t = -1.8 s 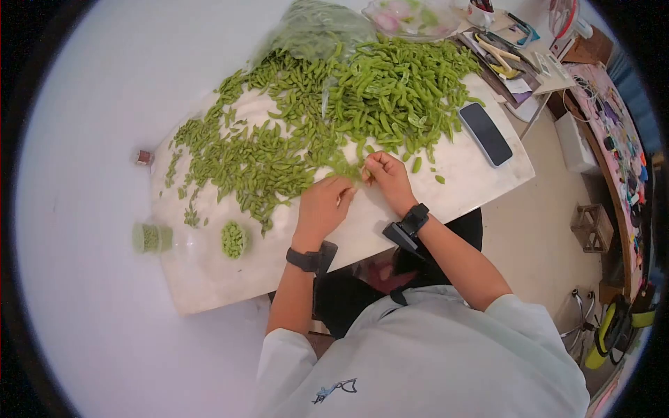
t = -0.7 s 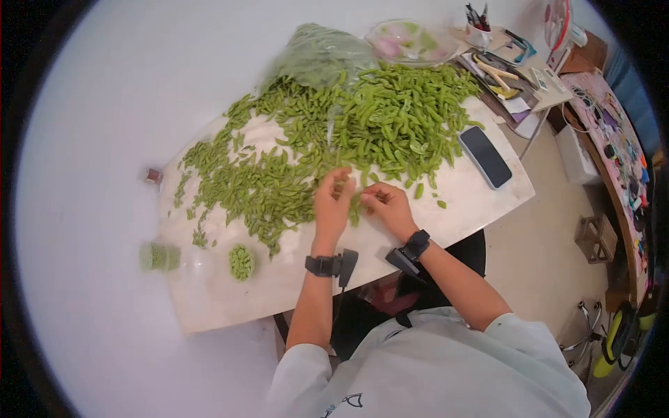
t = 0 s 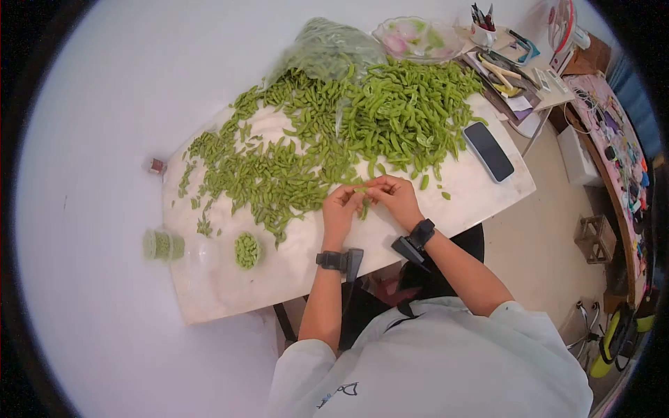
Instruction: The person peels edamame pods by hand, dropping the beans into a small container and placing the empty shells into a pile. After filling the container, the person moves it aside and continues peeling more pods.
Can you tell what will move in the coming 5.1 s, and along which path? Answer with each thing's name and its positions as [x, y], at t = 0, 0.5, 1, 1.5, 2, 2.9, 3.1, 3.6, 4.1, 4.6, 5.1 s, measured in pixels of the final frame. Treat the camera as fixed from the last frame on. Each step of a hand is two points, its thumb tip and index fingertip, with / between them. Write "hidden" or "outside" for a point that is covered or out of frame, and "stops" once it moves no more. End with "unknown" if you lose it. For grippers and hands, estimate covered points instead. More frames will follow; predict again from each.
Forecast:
left hand: [360, 191]/[362, 188] [360, 192]/[362, 194] [365, 194]/[359, 188] [364, 195]/[361, 190] [344, 189]/[345, 186] [367, 193]/[364, 191] [370, 196]/[367, 195] [315, 190]/[320, 201] [219, 243]/[220, 239] [236, 228]/[233, 224] [267, 202]/[264, 197]
right hand: [371, 189]/[369, 187] [370, 190]/[368, 192] [369, 187]/[370, 192] [370, 188]/[368, 191] [371, 186]/[370, 188] [372, 185]/[372, 185] [372, 186]/[372, 187] [372, 185]/[370, 183] [381, 179]/[374, 168] [381, 181]/[374, 178] [386, 189]/[375, 187]

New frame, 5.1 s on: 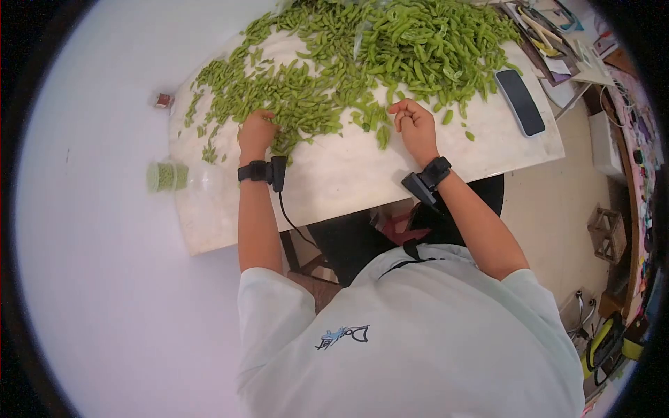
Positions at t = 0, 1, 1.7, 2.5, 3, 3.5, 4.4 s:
green edamame pod: hidden hidden [305, 71] [372, 118] [369, 117] [351, 73] [355, 87]
left hand: [274, 125]/[271, 120] [282, 67]/[281, 61] [312, 72]/[304, 65] [365, 122]/[365, 116] [365, 122]/[363, 115] [346, 76]/[348, 75] [364, 90]/[358, 78]
right hand: [404, 117]/[392, 114] [401, 119]/[390, 117] [399, 116]/[389, 114] [383, 118]/[382, 124] [378, 121]/[376, 119] [359, 81]/[358, 77] [371, 79]/[367, 81]

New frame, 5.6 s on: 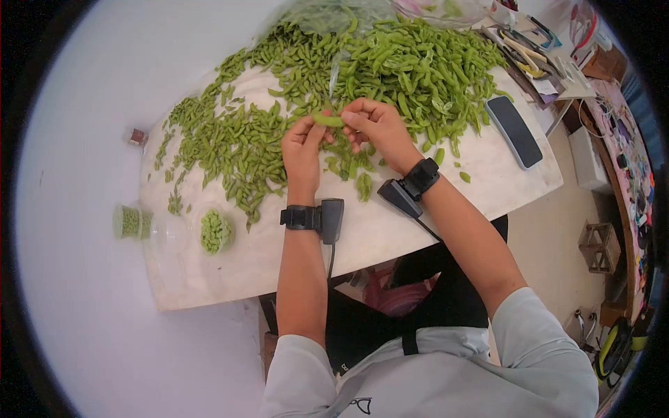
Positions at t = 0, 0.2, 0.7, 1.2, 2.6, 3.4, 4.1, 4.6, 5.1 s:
left hand: [322, 121]/[327, 110] [324, 122]/[332, 113] [323, 122]/[332, 116] [324, 123]/[331, 116] [325, 127]/[333, 122] [327, 127]/[334, 125] [329, 127]/[331, 128] [320, 119]/[324, 114] [328, 122]/[333, 111]
right hand: [346, 114]/[342, 118] [341, 120]/[339, 126] [342, 120]/[340, 128] [341, 119]/[339, 128] [339, 127]/[344, 133] [340, 126]/[344, 134] [349, 112]/[353, 129] [345, 115]/[343, 133] [347, 113]/[348, 134]

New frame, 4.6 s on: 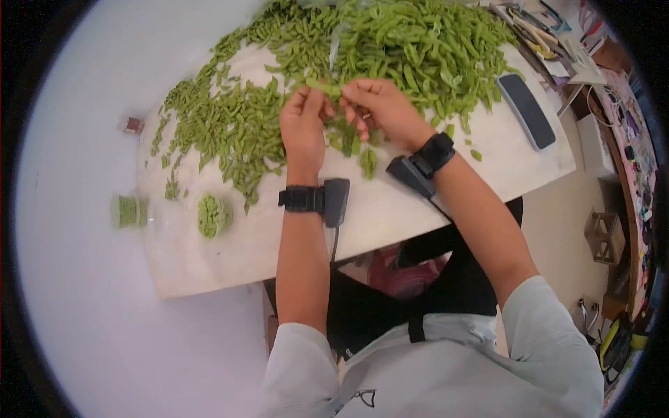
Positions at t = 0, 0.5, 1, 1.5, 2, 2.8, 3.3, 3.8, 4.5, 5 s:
green edamame pod: [324, 88] [326, 85] [326, 90] [326, 91] [328, 87] [339, 88] stops
left hand: [319, 92]/[324, 86] [328, 95]/[333, 83] [329, 99]/[334, 85] [329, 101]/[333, 87] [322, 89]/[333, 83] [338, 93]/[337, 86] [338, 94]/[327, 78] [329, 96]/[322, 83] [340, 100]/[330, 92] [333, 97]/[329, 95]
right hand: [347, 86]/[344, 106] [349, 84]/[351, 106] [349, 87]/[355, 110] [347, 91]/[354, 113] [350, 88]/[354, 110] [356, 81]/[362, 100] [350, 87]/[356, 101] [342, 94]/[345, 102] [345, 92]/[352, 99] [345, 93]/[351, 100]

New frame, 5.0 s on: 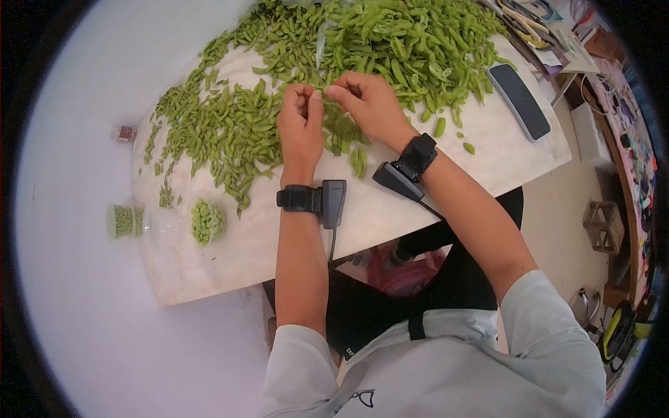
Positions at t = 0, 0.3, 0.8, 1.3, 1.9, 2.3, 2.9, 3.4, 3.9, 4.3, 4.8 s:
green edamame pod: [321, 90] [316, 92] [311, 91] [319, 97] [324, 88] [328, 92] [325, 90] [324, 86] [337, 81] [339, 80] [333, 83]
left hand: [319, 96]/[315, 94] [308, 93]/[305, 92] [292, 96]/[289, 88] [310, 89]/[310, 84] [329, 97]/[317, 85] [330, 100]/[323, 90] [323, 102]/[318, 97] [297, 102]/[305, 94] [332, 95]/[323, 88] [331, 97]/[327, 94] [325, 95]/[328, 102]
right hand: [331, 92]/[338, 99] [328, 93]/[337, 100] [328, 95]/[334, 101] [328, 97]/[335, 110] [336, 86]/[347, 96] [335, 88]/[347, 101] [333, 87]/[346, 99] [341, 83]/[331, 84] [336, 85]/[330, 72] [339, 87]/[332, 75] [332, 93]/[323, 80]

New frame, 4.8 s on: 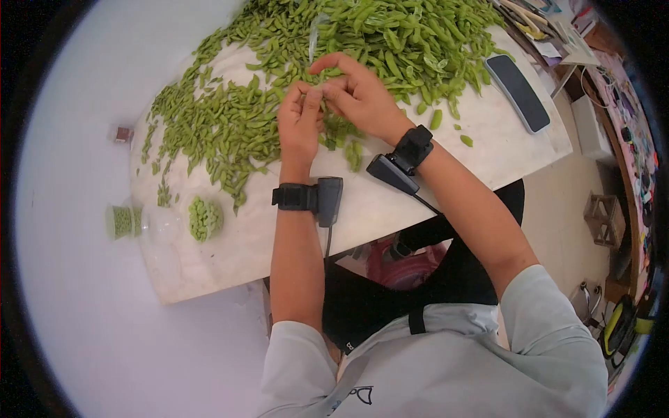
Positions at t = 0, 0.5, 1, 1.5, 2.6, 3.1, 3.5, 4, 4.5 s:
green edamame pod: [326, 76] [328, 47] [335, 46] stops
green edamame pod: hidden hidden hidden hidden [282, 97] [327, 67] [318, 70] stops
left hand: [317, 89]/[320, 96] [196, 145]/[208, 154] [181, 208]/[185, 203] [262, 150]/[263, 136] [283, 102]/[272, 105] [320, 62]/[324, 58] [311, 72]/[322, 66] [314, 79]/[319, 70] [316, 80]/[320, 70]
right hand: [324, 86]/[315, 74] [346, 60]/[344, 34] [347, 67]/[336, 63] [348, 67]/[337, 60] [341, 73]/[331, 69] [340, 60]/[326, 73] [327, 73]/[327, 91] [329, 73]/[333, 94] [329, 73]/[336, 94]

